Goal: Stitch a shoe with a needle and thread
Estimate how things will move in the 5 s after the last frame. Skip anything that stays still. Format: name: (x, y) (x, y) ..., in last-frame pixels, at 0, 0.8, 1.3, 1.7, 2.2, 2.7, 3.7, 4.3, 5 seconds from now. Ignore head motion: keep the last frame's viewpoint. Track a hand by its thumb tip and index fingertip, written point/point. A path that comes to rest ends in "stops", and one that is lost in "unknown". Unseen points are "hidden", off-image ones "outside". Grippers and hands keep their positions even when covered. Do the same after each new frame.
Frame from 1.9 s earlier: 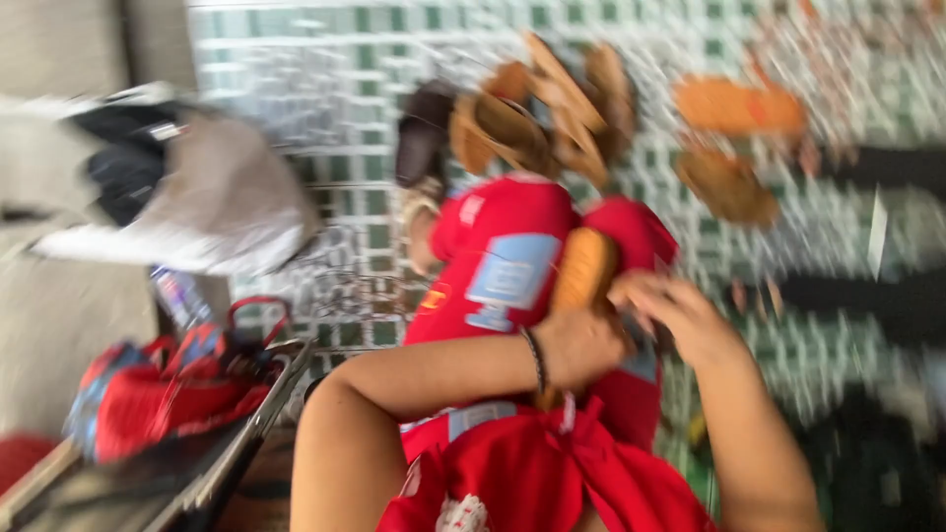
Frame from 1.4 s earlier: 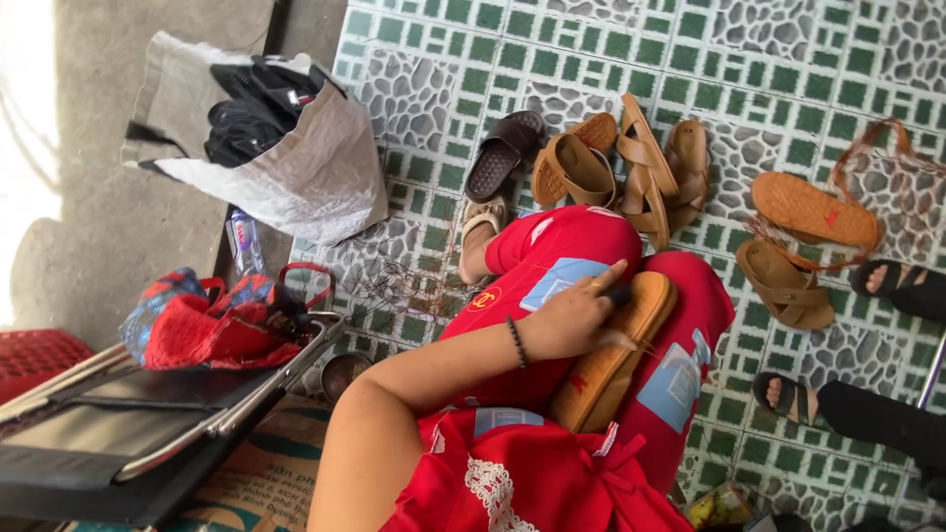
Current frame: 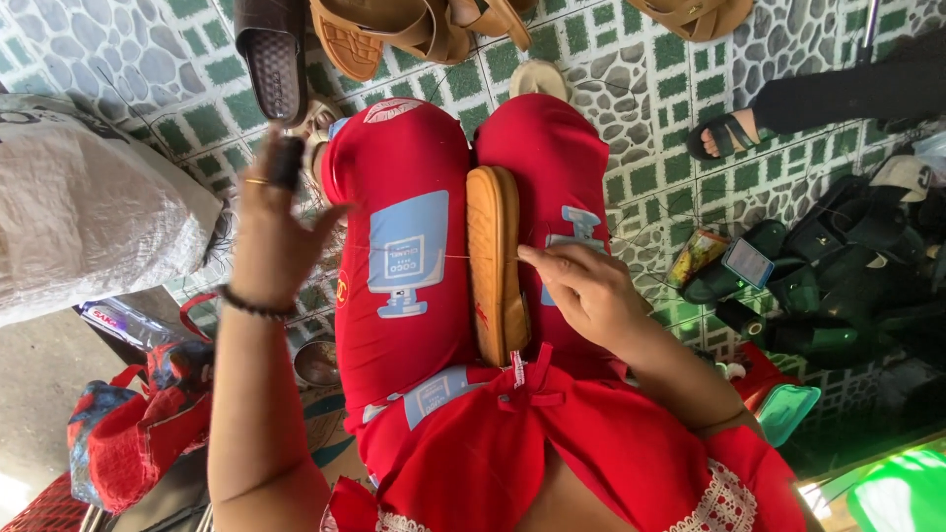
stitching awl with dark handle: (541, 263) (527, 256) (523, 262) (525, 259) (603, 267) (584, 273) (575, 286) (614, 265) (527, 250)
thin orange thread: (436, 256) (449, 259) (459, 262) (481, 260) (528, 259) (524, 246) (531, 265) (524, 254) (536, 223)
left hand: (347, 196)/(294, 142) (519, 294)/(497, 168) (520, 408)/(519, 381) (492, 276)/(476, 262) (452, 205)/(440, 205) (524, 286)/(523, 298) (511, 215)/(523, 198) (343, 31)/(347, 40) (513, 285)/(492, 157)
right hand: (546, 264)/(523, 244) (525, 257)/(523, 244) (522, 272)/(514, 250) (527, 267)/(516, 260) (597, 282)/(575, 254) (568, 240)/(549, 239) (536, 293)/(539, 256) (656, 251)/(611, 235) (549, 261)/(519, 246)

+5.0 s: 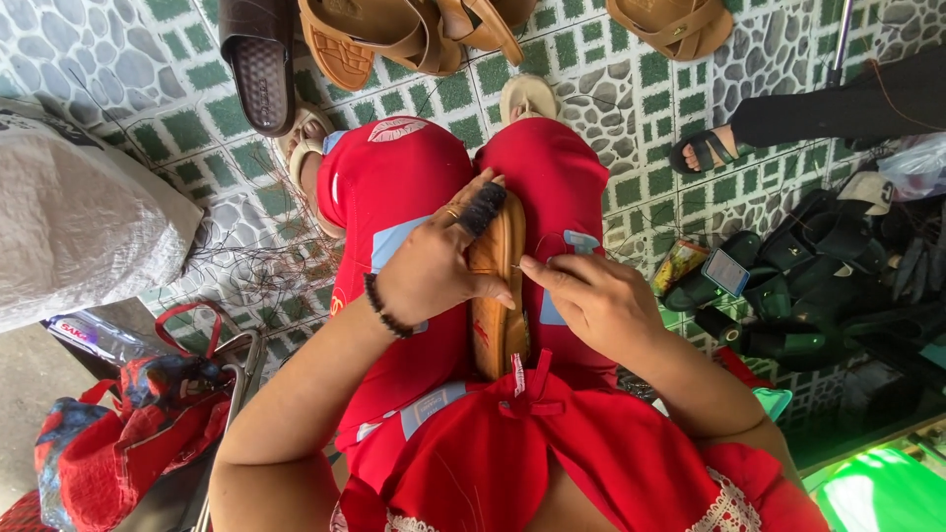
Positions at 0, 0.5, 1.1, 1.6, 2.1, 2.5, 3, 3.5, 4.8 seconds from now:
tan sandal with orange sole: (500, 285) (499, 292) (499, 290) (508, 279) (517, 289) (517, 289) (517, 289) (517, 289) (481, 314)
stitching awl with dark handle: (534, 270) (529, 271) (562, 269) (564, 253) (599, 279) (611, 277) (598, 268) (602, 278) (575, 320)
thin orange thread: (542, 244) hidden hidden hidden (543, 271) (580, 247) (575, 233) (581, 237) (529, 274)
left hand: (520, 305)/(500, 179) (525, 305)/(489, 197) (502, 277)/(504, 248) (518, 271)/(490, 259) (461, 218)/(453, 215) (568, 307)/(559, 315) (569, 279)/(555, 287) (589, 293)/(565, 279) (518, 289)/(502, 280)
right hand: (555, 281)/(526, 267) (526, 281)/(524, 257) (548, 274)/(543, 241) (572, 266)/(547, 242) (573, 274)/(566, 261) (613, 233)/(600, 238) (613, 216)/(600, 235) (619, 230)/(604, 241) (573, 286)/(552, 287)

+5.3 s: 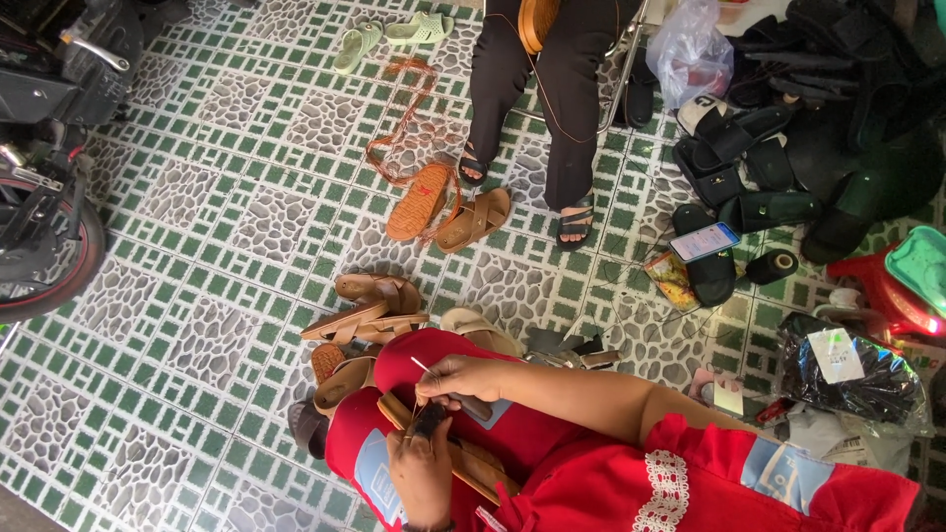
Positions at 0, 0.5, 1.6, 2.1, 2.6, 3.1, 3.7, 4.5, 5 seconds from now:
tan sandal with orange sole: (446, 449) (436, 430) (436, 430) (436, 430) (436, 421) (438, 424) (431, 425) (440, 423) (440, 423)
stitching awl with dark handle: (460, 395) (425, 392) (431, 402) (448, 360) (408, 390) (409, 393) (401, 400) (464, 360) (445, 379)
thin orange thread: (418, 403) (407, 419) (396, 412) (427, 393) hidden hidden (383, 421) (415, 388) (411, 397)
left hand: (451, 425)/(432, 434) (403, 454)/(390, 435) (293, 335)/(302, 339) (278, 480)/(280, 489) (411, 422)/(363, 374) (413, 412)/(367, 374) (385, 422)/(380, 429) (361, 403)/(357, 405) (427, 423)/(427, 431)
right hand: (420, 390)/(422, 403) (418, 397)/(413, 394) (418, 419)/(421, 428) (442, 354)/(436, 359) (418, 386)/(402, 392) (410, 395)/(408, 390) (402, 405)/(394, 399) (463, 371)/(438, 362) (426, 378)/(422, 389)

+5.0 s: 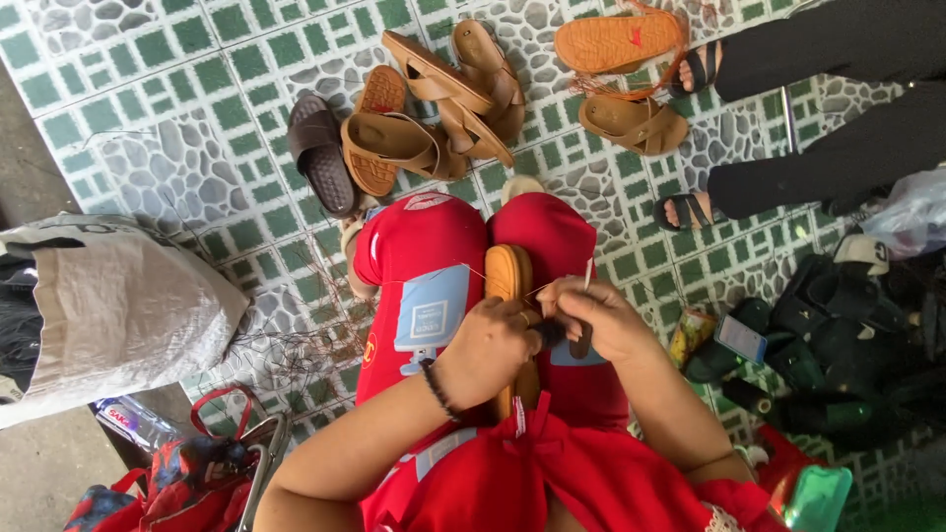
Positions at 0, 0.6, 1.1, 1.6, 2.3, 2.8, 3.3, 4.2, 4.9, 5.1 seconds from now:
stitching awl with dark handle: (582, 316) (827, 375) (580, 331) (583, 298) (544, 280) (536, 284) (534, 286) (585, 292) (848, 345) (704, 320)
thin orange thread: (529, 291) (550, 305) (529, 299) (536, 301) (554, 219) (554, 219) (508, 293) (536, 284) (609, 310) (553, 298)
left hand: (536, 342)/(531, 351) (496, 313)/(500, 285) (518, 140)/(522, 146) (326, 201)/(309, 209) (528, 311)/(512, 235) (511, 302)/(489, 252) (519, 291)/(491, 285) (538, 301)/(525, 304) (503, 301)/(471, 294) (497, 292)/(515, 271)
right hand: (563, 294)/(543, 293) (862, 350)/(855, 341) (563, 342)/(560, 349) (585, 298)/(568, 285) (562, 288)/(538, 275) (533, 291)/(531, 271) (531, 296)/(525, 277) (557, 290)/(550, 291) (880, 319)/(874, 323) (707, 300)/(708, 310)

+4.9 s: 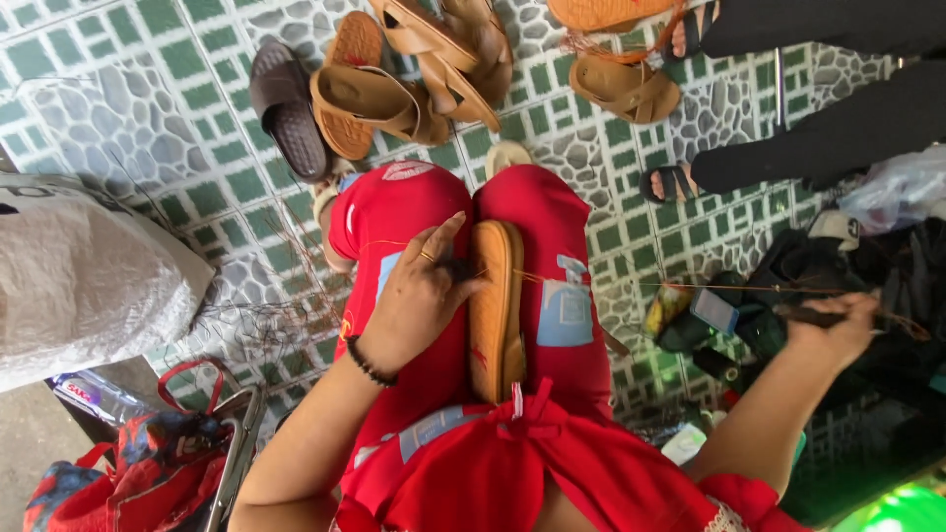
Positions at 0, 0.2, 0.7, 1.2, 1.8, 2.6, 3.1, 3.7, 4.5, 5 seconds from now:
tan sandal with orange sole: (497, 310) (488, 300) (488, 300) (488, 300) (493, 299) (496, 287) (495, 297) (486, 298) stops
stitching awl with dark handle: (817, 315) (683, 290) (549, 281) (541, 252) (523, 243) (519, 251) (546, 248) (565, 265) (561, 281) (679, 271)
thin orange thread: (591, 282) (535, 271) (483, 182) (439, 246) (537, 219) (442, 267) (494, 245) (514, 264) (467, 237) (538, 261)
left hand: (486, 281)/(451, 272) (480, 274)/(499, 251) (492, 48)/(495, 44) (289, 197)/(270, 167) (510, 280)/(490, 208) (509, 337)/(505, 320) (496, 248)/(483, 243) (468, 215)/(452, 212) (540, 291)/(543, 265) (481, 268)/(503, 264)
right hand: (850, 290)/(845, 294) (688, 270)/(687, 280) (528, 274)/(524, 283) (544, 260)/(525, 238) (545, 251)/(521, 242) (518, 260)/(509, 236) (558, 262)/(531, 246) (535, 267)/(529, 238) (570, 291)/(565, 276) (666, 266)/(668, 254)

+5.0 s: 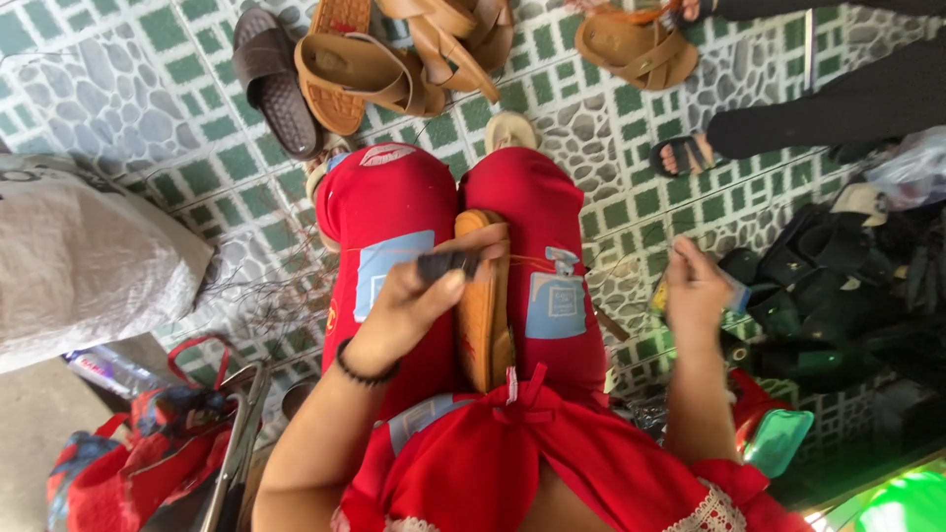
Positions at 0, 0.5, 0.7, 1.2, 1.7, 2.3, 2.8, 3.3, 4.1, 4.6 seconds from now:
tan sandal with orange sole: (483, 301) (483, 301) (483, 301) (481, 294) (488, 295) (483, 279) (478, 283) (475, 292) stops
stitching awl with dark handle: (689, 270) (542, 267) (599, 254) (520, 247) (509, 236) (501, 243) (515, 238) (600, 264) (741, 238) (564, 265)
thin orange thread: (535, 262) (467, 174) (515, 257) (514, 257) (478, 257) (430, 257) (477, 245) (520, 245) (570, 237) (511, 242)
left hand: (465, 278)/(490, 273) outside/(465, 4) (375, 34)/(374, 31) (469, 274)/(442, 179) (500, 278)/(478, 207) (468, 318)/(460, 295) (479, 253)/(470, 237) (449, 194)/(435, 197) (472, 248)/(443, 212) (475, 190)/(486, 179)
right hand: (674, 265)/(677, 252) (520, 259)/(510, 272) (620, 235)/(588, 226) (529, 254)/(507, 232) (519, 243)/(506, 237) (504, 251)/(494, 228) (519, 244)/(507, 236) (583, 266)/(562, 232) (783, 200)/(780, 219) (554, 259)/(555, 238)

